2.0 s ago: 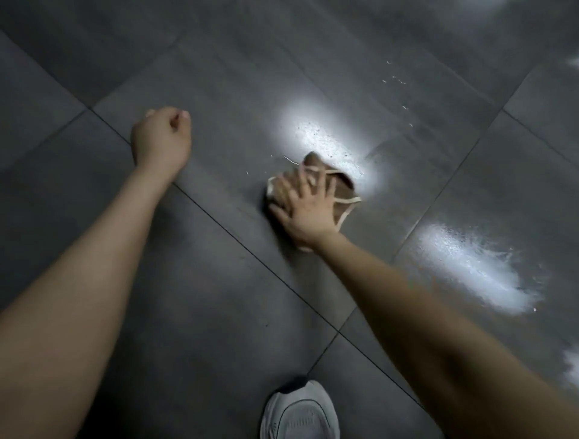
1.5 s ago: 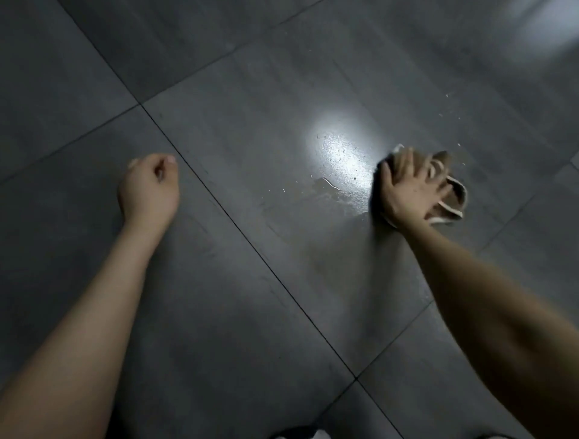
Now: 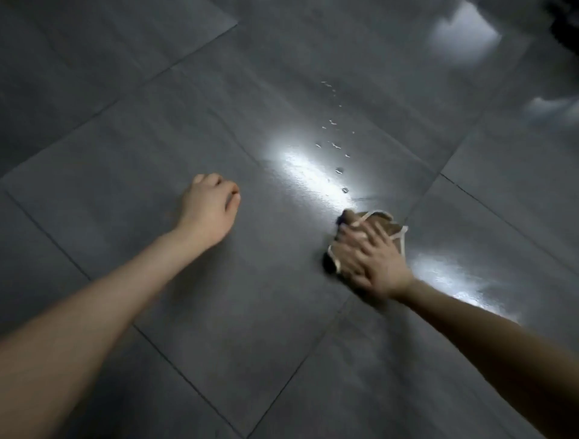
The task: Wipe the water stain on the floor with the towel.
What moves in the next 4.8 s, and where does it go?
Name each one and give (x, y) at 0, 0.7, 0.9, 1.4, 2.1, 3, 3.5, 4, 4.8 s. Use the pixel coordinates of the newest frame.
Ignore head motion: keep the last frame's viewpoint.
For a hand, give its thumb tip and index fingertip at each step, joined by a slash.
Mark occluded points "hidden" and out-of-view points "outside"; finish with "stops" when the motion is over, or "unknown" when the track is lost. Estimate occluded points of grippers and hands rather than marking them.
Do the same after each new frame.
brown towel with white trim: (367, 250) (485, 264) (501, 256) (562, 280) (489, 231) (538, 232) outside outside (578, 181)
left hand: (237, 193)/(233, 194) (389, 193)/(377, 191) (397, 202)/(385, 200) (442, 218)/(438, 189) (430, 188)/(434, 145) (468, 155)/(454, 147) (513, 172)/(510, 125) stops
right hand: (346, 272)/(335, 238) (451, 269)/(448, 241) (460, 236)/(473, 221) (519, 265)/(526, 250) (459, 231)/(456, 209) (507, 225)/(507, 207) (543, 205)/(552, 188) (568, 143)/outside (552, 183)/(554, 164)

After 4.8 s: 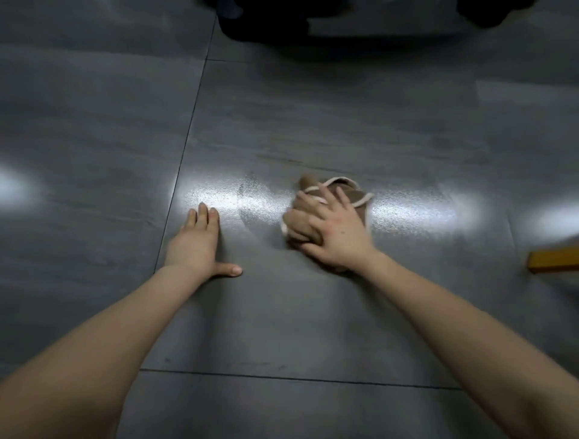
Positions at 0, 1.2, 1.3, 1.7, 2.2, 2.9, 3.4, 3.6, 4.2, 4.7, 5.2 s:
brown towel with white trim: (327, 217) (188, 307) (114, 428) (193, 335) outside outside outside outside outside outside outside
left hand: (243, 270)/(213, 204) outside outside outside outside outside outside outside outside outside outside
right hand: (301, 241)/(297, 208) (134, 355)/(147, 303) outside (156, 381)/(153, 335) outside outside outside outside outside outside outside

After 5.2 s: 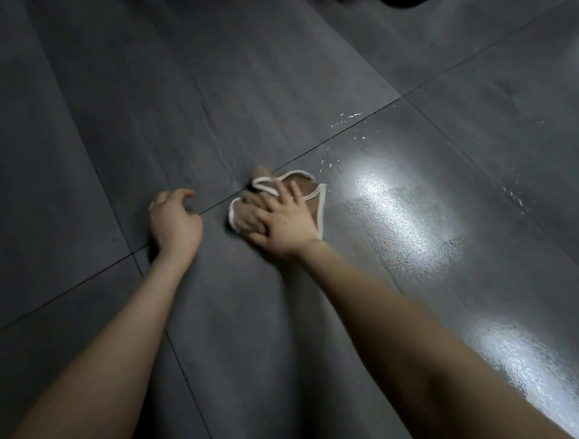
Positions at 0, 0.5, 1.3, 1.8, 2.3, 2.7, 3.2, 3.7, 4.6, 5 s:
brown towel with white trim: (279, 206) (467, 273) (429, 306) (435, 266) (219, 293) (288, 228) (219, 252) (345, 187) (461, 203) (352, 147)
left hand: (180, 215)/(187, 191) (242, 222)/(254, 195) (303, 169)/(328, 130) (159, 209)/(193, 183) (147, 167)/(165, 156) (198, 160)/(212, 152) (164, 141)/(182, 129) (178, 141)/(196, 131) (303, 169)/(293, 131) (312, 181)/(299, 123)
right hand: (248, 232)/(250, 206) (422, 279)/(422, 253) (449, 235)/(429, 223) (410, 267)/(407, 235) (198, 311)/(192, 286) (267, 227)/(275, 200) (175, 276)/(170, 242) (310, 184)/(323, 155) (422, 186)/(447, 161) (318, 144)/(327, 122)

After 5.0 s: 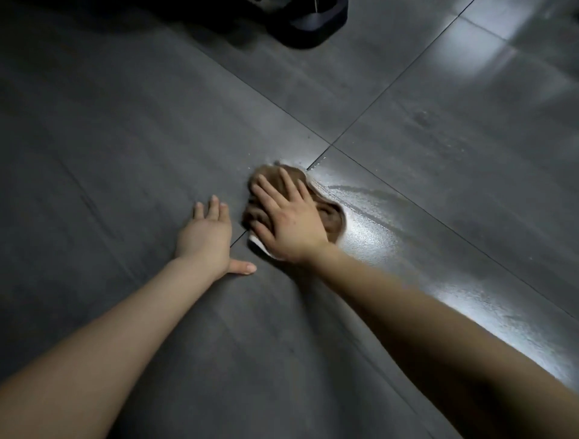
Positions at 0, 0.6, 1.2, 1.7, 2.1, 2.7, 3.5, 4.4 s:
brown towel with white trim: (293, 215) (480, 277) outside outside (469, 247) (401, 180) (381, 122) outside
left hand: (257, 268)/(223, 198) (256, 269)/(219, 207) (408, 275)/(366, 207) (394, 243)/(363, 208) (393, 226)/(355, 154) (387, 225)/(350, 157) (389, 221)/(351, 154) (440, 266)/(417, 233)
right hand: (253, 223)/(257, 189) (436, 262)/(443, 232) (553, 260)/(573, 250) (569, 316)/(570, 280) (433, 254)/(428, 221) (367, 189)/(368, 161) (356, 131)/(350, 109) (540, 413)/(541, 358)

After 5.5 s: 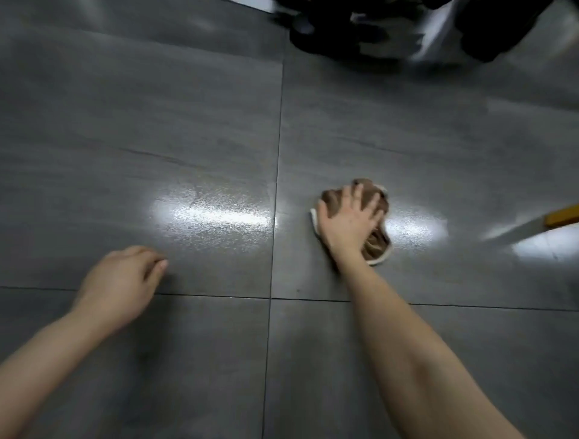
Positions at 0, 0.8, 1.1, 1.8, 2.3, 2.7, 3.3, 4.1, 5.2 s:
brown towel with white trim: (354, 221) (373, 167) (290, 169) (144, 349) outside outside outside outside outside
left hand: (159, 267)/(157, 269) (276, 241)/(253, 177) (276, 239)/(249, 182) outside outside outside outside unknown
right hand: (319, 202)/(346, 189) (339, 156)/(367, 144) (254, 177)/(260, 159) (113, 401)/(86, 364) outside outside outside outside outside

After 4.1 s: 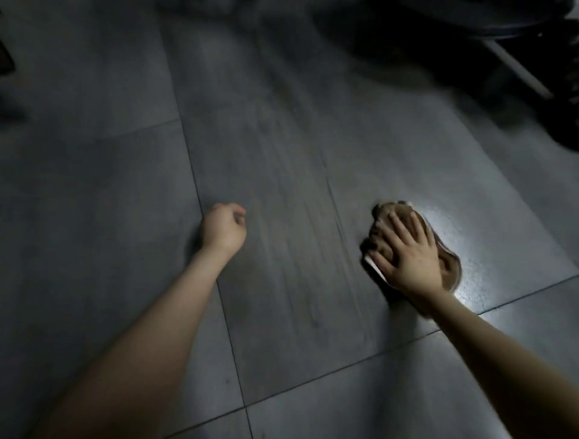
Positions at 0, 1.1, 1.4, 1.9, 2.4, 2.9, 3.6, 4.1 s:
brown towel with white trim: (412, 256) outside outside outside outside hidden hidden outside
left hand: (235, 215)/(241, 211) (564, 299)/(570, 298) outside outside outside outside outside outside
right hand: (367, 250)/(377, 226) outside/(435, 421) outside outside outside unknown

